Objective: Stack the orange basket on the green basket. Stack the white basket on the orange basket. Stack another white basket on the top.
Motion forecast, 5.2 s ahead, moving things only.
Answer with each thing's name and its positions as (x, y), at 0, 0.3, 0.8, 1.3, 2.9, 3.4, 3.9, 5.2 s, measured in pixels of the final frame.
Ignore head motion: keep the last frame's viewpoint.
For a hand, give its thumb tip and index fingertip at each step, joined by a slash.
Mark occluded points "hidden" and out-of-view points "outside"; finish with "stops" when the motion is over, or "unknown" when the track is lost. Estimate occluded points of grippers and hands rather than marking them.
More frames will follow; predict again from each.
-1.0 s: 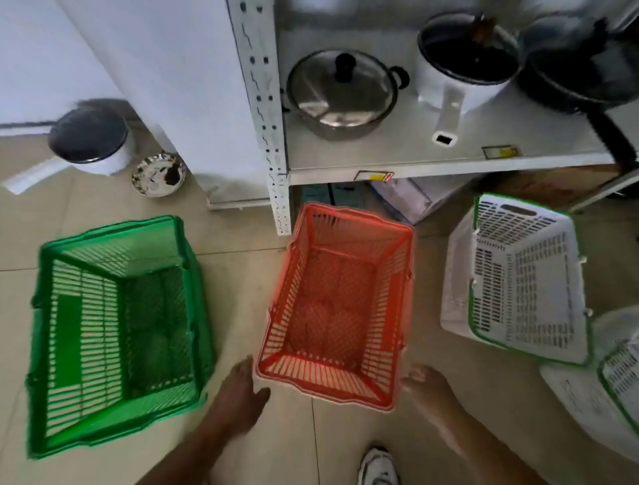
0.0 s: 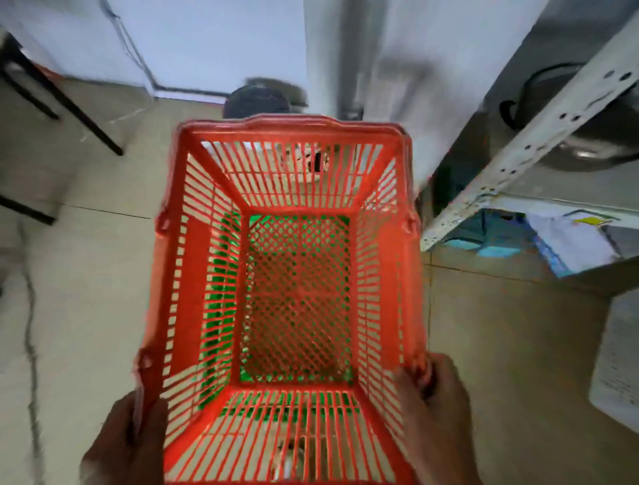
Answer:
orange plastic basket: (292, 305) (274, 311) (308, 323) (438, 354) (453, 356) (453, 356) (453, 356) hidden
green plastic basket: (275, 315) (275, 315) (304, 328) (434, 358) (621, 400) hidden hidden hidden
white basket with green handles: (617, 360) (617, 360) (617, 360) (617, 360) (574, 398) (400, 348) (392, 342) hidden
left hand: (160, 396)/(154, 386) (194, 364)/(194, 364) (239, 375)/(234, 353) (365, 389)/(355, 366) unknown
right hand: (393, 370)/(410, 381) (351, 341)/(361, 350) (379, 371)/(374, 361) (500, 424)/(494, 416) outside (552, 436)/(568, 448) (507, 424)/(532, 394) outside

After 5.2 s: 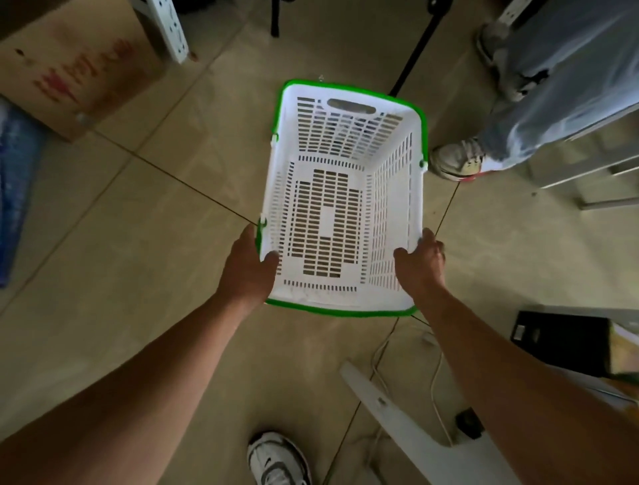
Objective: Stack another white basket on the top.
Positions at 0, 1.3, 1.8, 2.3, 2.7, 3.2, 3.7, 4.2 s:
white basket with green handles: (339, 205) outside outside outside outside outside outside outside

